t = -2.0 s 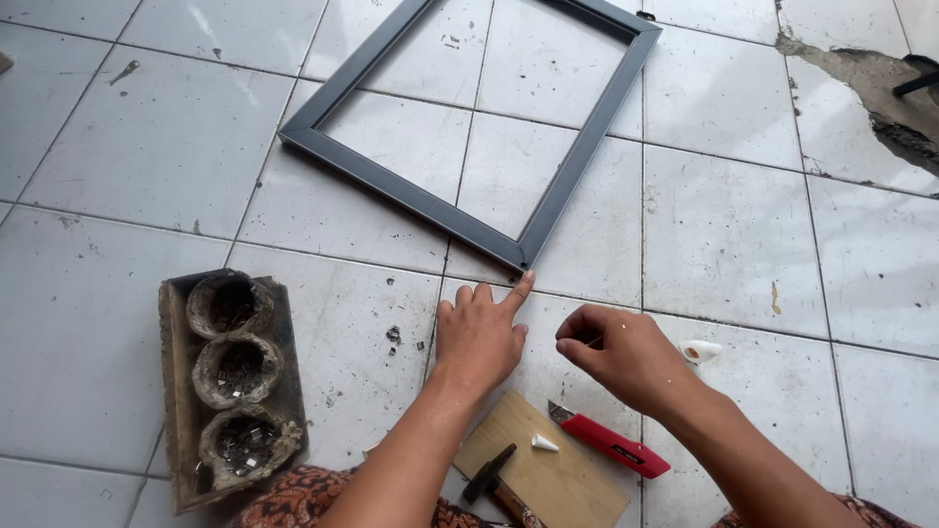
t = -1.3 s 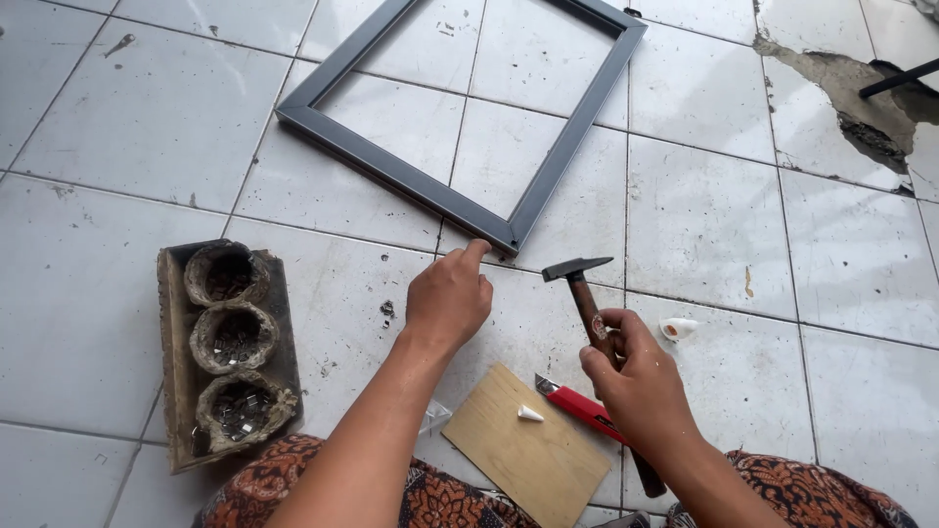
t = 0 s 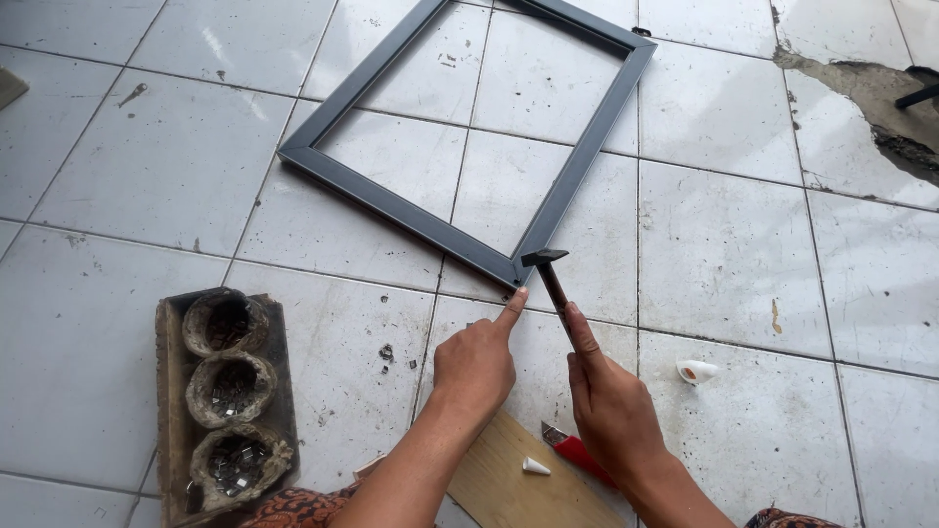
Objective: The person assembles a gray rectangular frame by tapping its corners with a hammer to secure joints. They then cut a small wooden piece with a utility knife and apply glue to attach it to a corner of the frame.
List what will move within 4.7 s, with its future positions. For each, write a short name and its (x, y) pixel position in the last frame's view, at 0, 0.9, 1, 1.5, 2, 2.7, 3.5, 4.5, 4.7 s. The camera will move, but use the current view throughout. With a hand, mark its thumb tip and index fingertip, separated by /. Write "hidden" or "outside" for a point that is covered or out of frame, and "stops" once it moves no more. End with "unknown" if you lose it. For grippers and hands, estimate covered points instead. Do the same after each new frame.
gray rectangular frame: (469, 120) (469, 120) (469, 120) (469, 120) (469, 120) (469, 120) (458, 114) (545, 158) (559, 158)
hammer with wooden handle: (569, 323) (566, 319) (554, 329) (548, 330) (541, 328) (549, 324) (607, 340) stops
left hand: (486, 347)/(519, 289) (484, 344)/(520, 288) (487, 346)/(523, 289) (484, 347)/(521, 287) (482, 343)/(518, 286) (478, 347)/(514, 288) (433, 264)/(435, 262) (373, 233)/(401, 231) (311, 207)/(397, 199)
right hand: (573, 363)/(573, 299) (568, 357)/(577, 296) (559, 368)/(554, 304) (555, 370)/(554, 304) (550, 366)/(546, 300) (563, 357)/(568, 297) (494, 280)/(482, 213) (824, 157)/(792, 153) (898, 191)/(857, 186)

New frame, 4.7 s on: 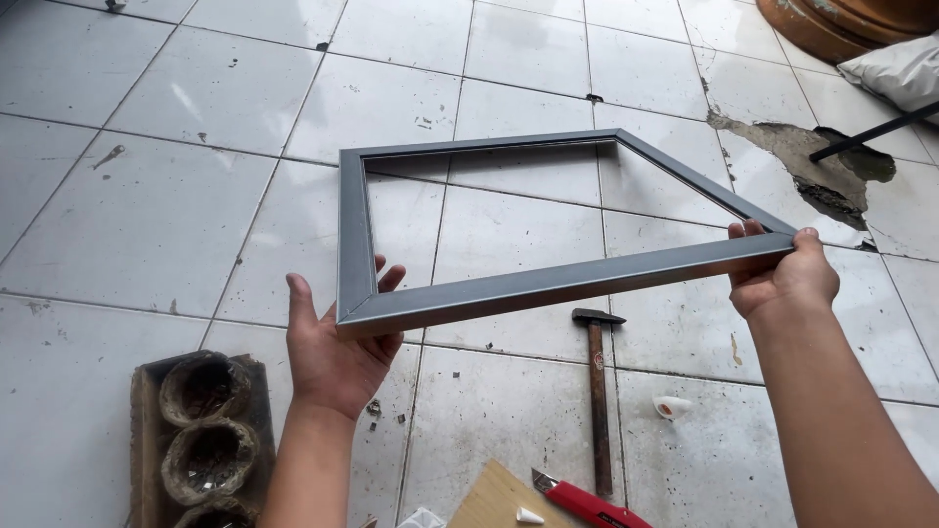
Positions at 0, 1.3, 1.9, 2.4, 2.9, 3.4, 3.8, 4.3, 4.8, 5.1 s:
gray rectangular frame: (528, 217) (429, 177) (428, 181) (422, 182) (414, 181) stops
hammer with wooden handle: (599, 390) (599, 390) (599, 390) (599, 390) (599, 390) (599, 390) (599, 390) (595, 397) (559, 390) (554, 383)
small metal V-nail: hidden (495, 344) (536, 374) (526, 322) (503, 326) (504, 327) stops
left hand: (295, 277)/(380, 263) (466, 338)/(469, 321) (526, 371)/(497, 320) (514, 392)/(500, 344) (513, 397)/(502, 340) (511, 399)/(502, 344) (513, 399)/(503, 344) (511, 395)/(505, 343) (501, 390)/(504, 343) (498, 390)/(502, 346)
right hand: (816, 240)/(784, 235) (503, 349)/(500, 338) (538, 375)/(536, 372) (531, 332)/(523, 322) (512, 335)/(500, 298) (511, 336)/(503, 285) (512, 334)/(510, 280) (592, 429)/(608, 379) (567, 429)/(567, 372) (562, 423)/(560, 366)

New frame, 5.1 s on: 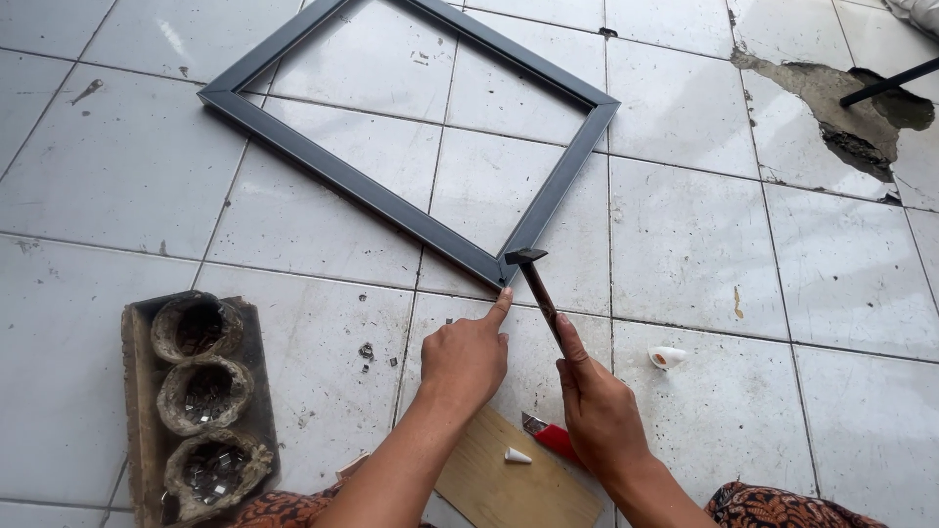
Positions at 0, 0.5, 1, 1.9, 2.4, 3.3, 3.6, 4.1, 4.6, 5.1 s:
gray rectangular frame: (414, 117) (414, 117) (414, 117) (414, 117) (414, 117) (403, 108) (404, 113) (502, 136) (511, 115) (491, 118)
left hand: (496, 335)/(502, 292) (494, 337)/(504, 295) (493, 337)/(504, 292) (491, 335)/(505, 291) (490, 328)/(502, 285) (432, 253)/(416, 264) (424, 241)/(441, 268) (326, 200)/(359, 223) (406, 208)/(404, 201) (429, 244)/(425, 232)
right hand: (559, 369)/(560, 312) (560, 372)/(558, 313) (551, 376)/(543, 319) (550, 375)/(543, 315) (556, 361)/(555, 307) (474, 272)/(469, 217) (502, 238)/(557, 207) (703, 212)/(696, 225) (537, 252)/(554, 268) (471, 317)/(458, 295)

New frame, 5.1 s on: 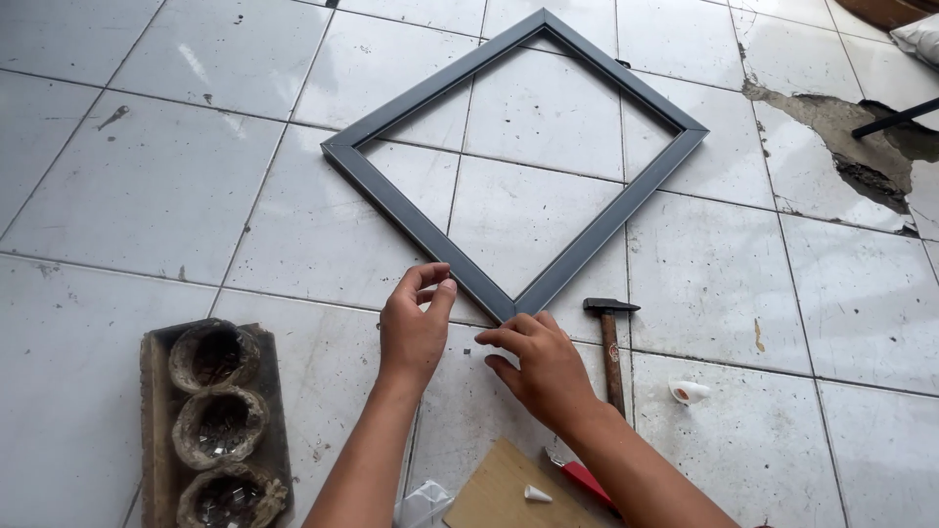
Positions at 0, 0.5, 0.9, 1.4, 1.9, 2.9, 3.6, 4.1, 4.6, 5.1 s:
hammer with wooden handle: (613, 374) (613, 374) (613, 374) (613, 374) (613, 374) (613, 374) (613, 374) (579, 369) (572, 365) (557, 361)
small metal V-nail: (467, 351) (467, 351) (490, 337) (517, 320) (544, 304) (521, 308) (516, 308) (516, 308) (516, 308) hidden
left hand: (452, 283)/(446, 269) (425, 308)/(439, 282) (453, 316)/(468, 295) (490, 368)/(505, 304) (509, 376)/(517, 321) (514, 377)/(515, 322) (516, 371)/(515, 313) (484, 369)/(518, 318) (478, 373)/(516, 321) (479, 375)/(519, 321)
right hand: (494, 357)/(480, 334) (484, 348)/(475, 334) (472, 368)/(475, 362) (524, 387)/(519, 385) (552, 308)/(544, 289) (528, 304)/(524, 301) (600, 421)/(634, 366) (578, 412)/(584, 356) (578, 410)/(581, 352) (571, 404)/(570, 348)

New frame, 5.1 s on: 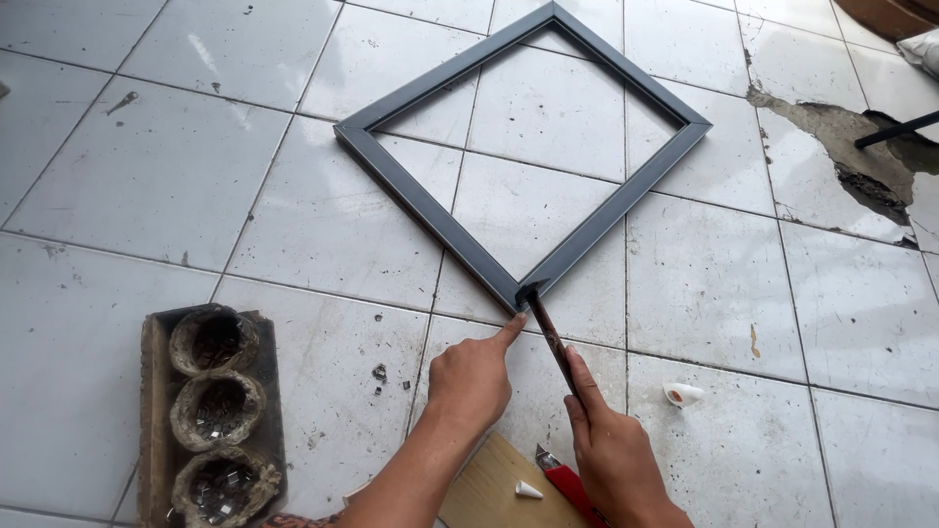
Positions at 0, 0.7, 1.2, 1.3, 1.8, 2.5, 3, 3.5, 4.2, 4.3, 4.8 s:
gray rectangular frame: (525, 144) (525, 144) (525, 144) (525, 144) (525, 143) (526, 161) (572, 191) (578, 191) (671, 170) (692, 151) (643, 138)
hammer with wooden handle: (559, 355) (553, 355) (586, 370) (582, 384) (585, 393) stops
left hand: (480, 370)/(521, 318) (479, 363)/(522, 312) (479, 357)/(518, 310) (478, 364)/(518, 314) (468, 301)/(466, 288) (438, 269)/(450, 291) (459, 267)/(475, 291) (455, 259)/(475, 299) (426, 275)/(410, 255) (436, 274)/(423, 253) (393, 247)/(443, 260)
right hand: (570, 402)/(571, 346) (562, 398)/(563, 344) (597, 396)/(585, 391) (592, 390)/(601, 381) (536, 313)/(513, 259) (514, 310)/(518, 259) (638, 249)/(720, 234) (670, 254)/(761, 233) (823, 174)/(816, 175) (855, 147)/(846, 147) (717, 196)/(738, 198)

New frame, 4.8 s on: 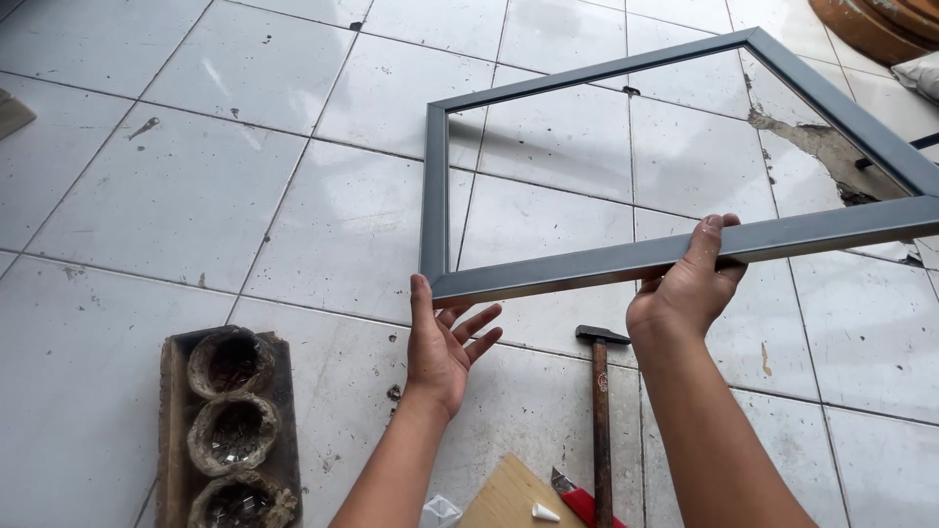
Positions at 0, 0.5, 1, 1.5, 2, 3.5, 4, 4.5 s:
gray rectangular frame: (646, 164) (498, 212) (490, 185) (491, 162) stops
small metal V-nail: hidden hidden hidden (414, 403) (389, 396) (560, 319) (537, 327) (534, 326)
left hand: (409, 271)/(454, 282) (334, 277)/(356, 286) (483, 315)/(443, 262) (410, 283)/(409, 268) (344, 279)/(345, 267) (538, 402)/(537, 381) (533, 394)/(512, 372) (526, 396)/(514, 379)
right hand: (719, 220)/(739, 221) (702, 314)/(705, 327) (620, 349)/(593, 344) (553, 319)/(542, 360) (399, 401)/(389, 386) (564, 323)/(560, 312) (544, 330)/(542, 288) (548, 330)/(544, 283)

